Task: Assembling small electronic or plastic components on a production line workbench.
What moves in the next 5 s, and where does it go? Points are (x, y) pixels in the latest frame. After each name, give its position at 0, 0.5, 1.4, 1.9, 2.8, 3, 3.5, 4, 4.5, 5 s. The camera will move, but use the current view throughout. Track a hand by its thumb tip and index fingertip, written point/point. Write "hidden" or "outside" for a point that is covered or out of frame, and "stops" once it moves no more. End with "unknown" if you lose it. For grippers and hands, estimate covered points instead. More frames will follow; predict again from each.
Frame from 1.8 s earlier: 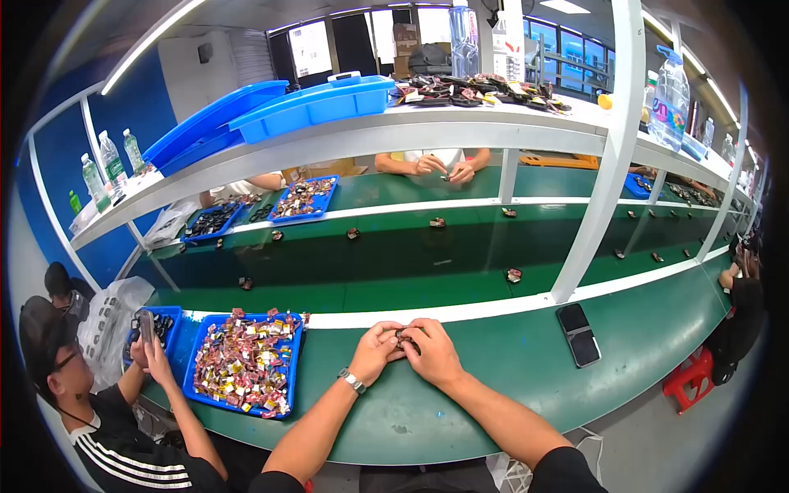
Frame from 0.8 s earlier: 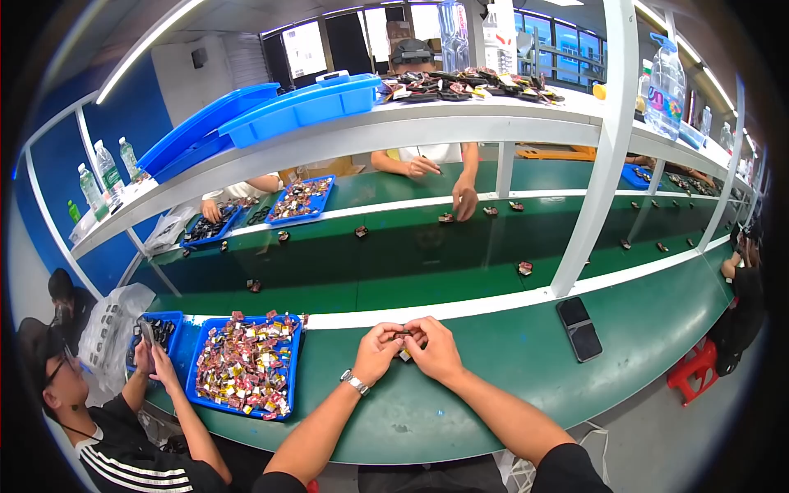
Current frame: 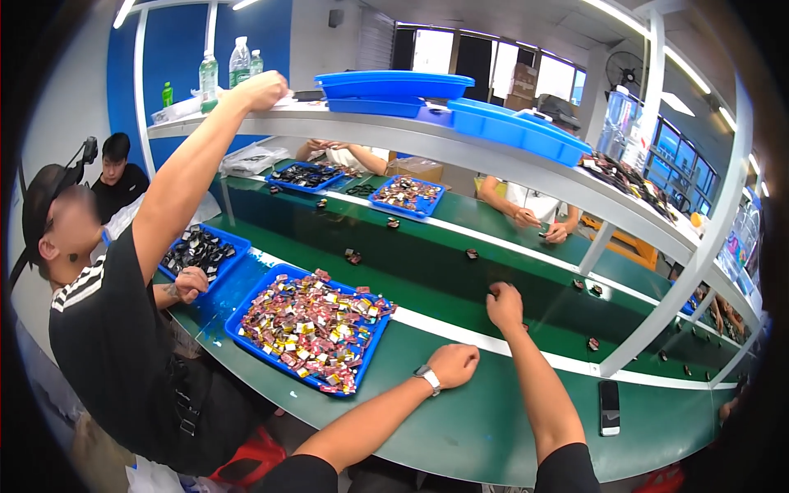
small black casing with red circuit board: (529, 347) (549, 337) stops
small black casing with red circuit board: (353, 256) (355, 257) (533, 350) (495, 366) (501, 348) (502, 347) (504, 349) stops
left hand: (474, 361)/(472, 361) (482, 370)/(485, 363) (441, 335)/(439, 337) (447, 341)/(447, 343) (472, 353)/(477, 342) (470, 354)/(477, 346) (469, 358)/(476, 347) (469, 361)/(476, 351) (465, 356)/(472, 348) (466, 355)/(470, 348)
right hand: (491, 296)/(494, 288) (358, 274)/(373, 251) (484, 350)/(495, 332) (467, 372)/(472, 345) (482, 365)/(483, 350) (482, 366)/(482, 354) (477, 369)/(478, 363) (476, 370)/(476, 366) (474, 366)/(474, 359) (473, 365)/(473, 357)

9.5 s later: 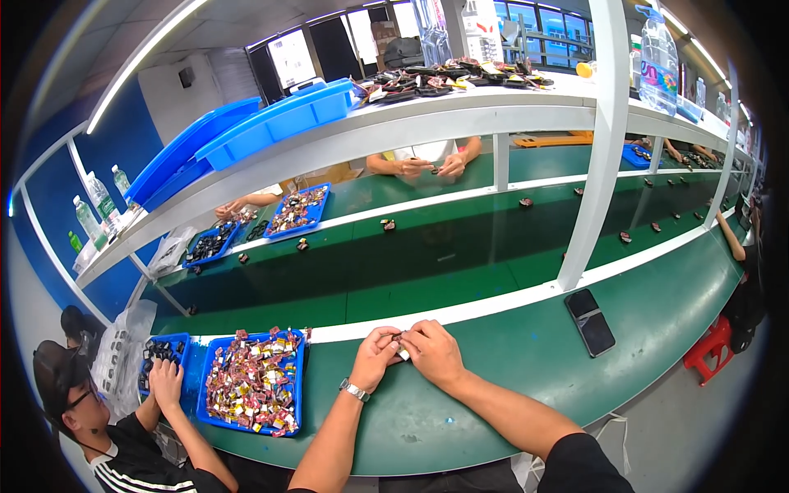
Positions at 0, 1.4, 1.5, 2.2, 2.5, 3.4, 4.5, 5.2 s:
small black casing with red circuit board: (402, 345) (424, 327) (422, 317) (482, 281) stops
left hand: (396, 343)/(398, 333) (406, 337)/(408, 335) (405, 336)/(404, 342) (389, 344)/(374, 359) (356, 331)/(362, 352) (362, 351)/(357, 358) (385, 353)/(376, 358) (388, 359)/(389, 362)
right hand: (406, 342)/(407, 337) (440, 308)/(448, 306) (439, 298)/(446, 297) (402, 323)/(420, 329) (405, 318)/(420, 328) (389, 329)/(396, 336) (409, 323)/(431, 329) (418, 325)/(402, 320)

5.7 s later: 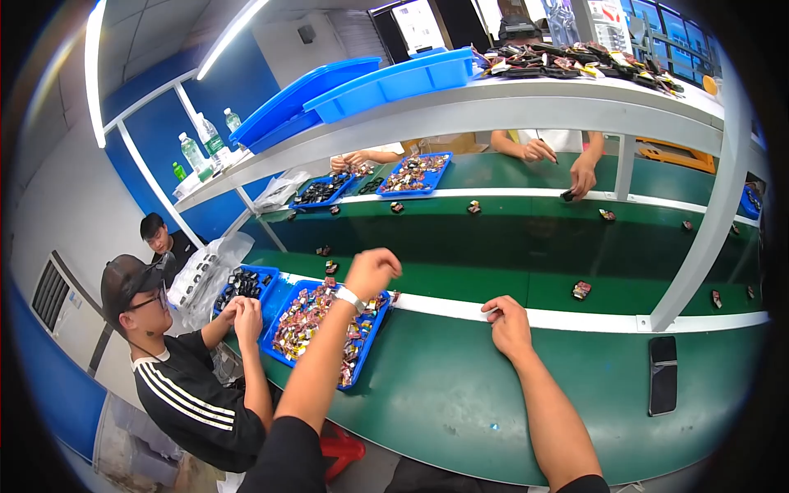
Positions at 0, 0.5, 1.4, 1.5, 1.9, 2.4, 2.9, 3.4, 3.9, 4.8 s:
small black casing with red circuit board: (330, 267) (334, 268) (496, 362) (498, 362) (498, 362) (498, 362) (498, 362) (498, 362) (488, 347) (487, 345)
left hand: (388, 268)/(397, 267) (342, 273)/(327, 268) (477, 365)/(500, 340) (451, 350)/(488, 322) (449, 337)/(449, 347) (447, 339)/(444, 348) (446, 345)/(447, 350) (471, 352)/(481, 338) (482, 361)/(491, 338) (480, 343)/(490, 332)
right hand: (504, 319)/(487, 313) (498, 320)/(488, 316) (514, 330)/(516, 329) (514, 329)/(516, 328) (512, 332)/(514, 332) (512, 331)/(512, 332) (513, 333)/(514, 332) (517, 347)/(510, 336) (494, 349)/(500, 331) (498, 347)/(495, 341)

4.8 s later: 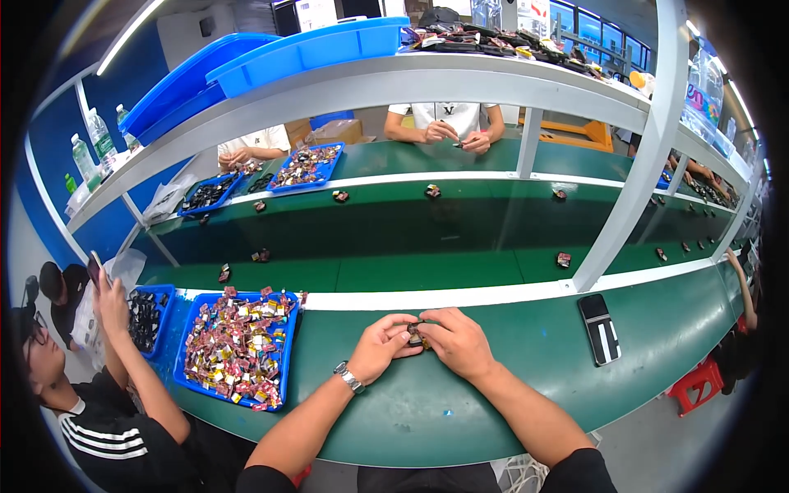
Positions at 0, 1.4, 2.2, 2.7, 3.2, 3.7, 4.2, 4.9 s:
right hand: (428, 335)/(425, 328) (420, 345)/(419, 340) (417, 345)/(416, 340) (415, 344)/(413, 337) (417, 345)/(412, 335) (416, 345)/(412, 334) (419, 339)/(418, 331) (417, 338)/(420, 330)

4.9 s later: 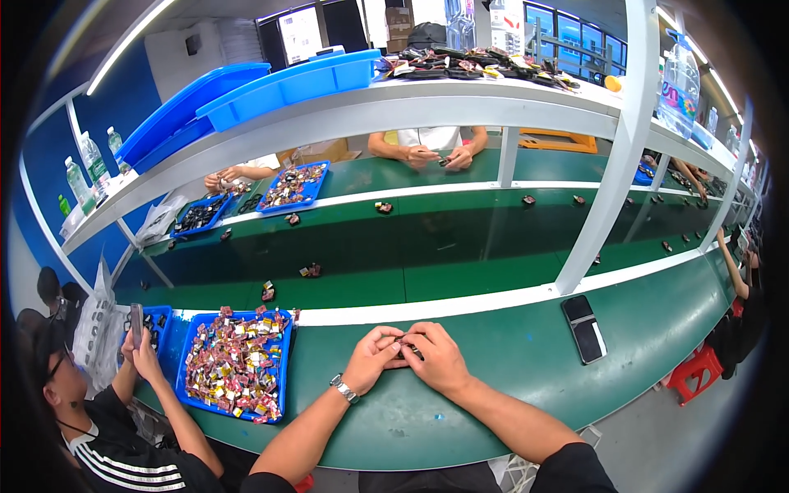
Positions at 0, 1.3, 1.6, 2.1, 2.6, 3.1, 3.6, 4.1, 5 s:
small black casing with red circuit board: (406, 346) (479, 269) stops
small black casing with red circuit board: (311, 271) (311, 271) (331, 270) (405, 364) (394, 345) (393, 345) (397, 347) (397, 346) (383, 340)
left hand: (396, 344)/(401, 334) (365, 320)/(362, 316) (363, 317)/(359, 315) (400, 340)/(413, 340) (388, 340)/(391, 324) (391, 346)/(396, 327) (391, 350)/(399, 331) (389, 341)/(397, 330) (396, 343)/(404, 328)
right hand: (406, 348)/(408, 340) (392, 270)/(396, 252) (346, 275)/(355, 251) (424, 362)/(408, 326) (407, 346)/(397, 331) (407, 352)/(404, 345) (401, 357)/(398, 351) (399, 351)/(397, 343) (406, 350)/(400, 341)

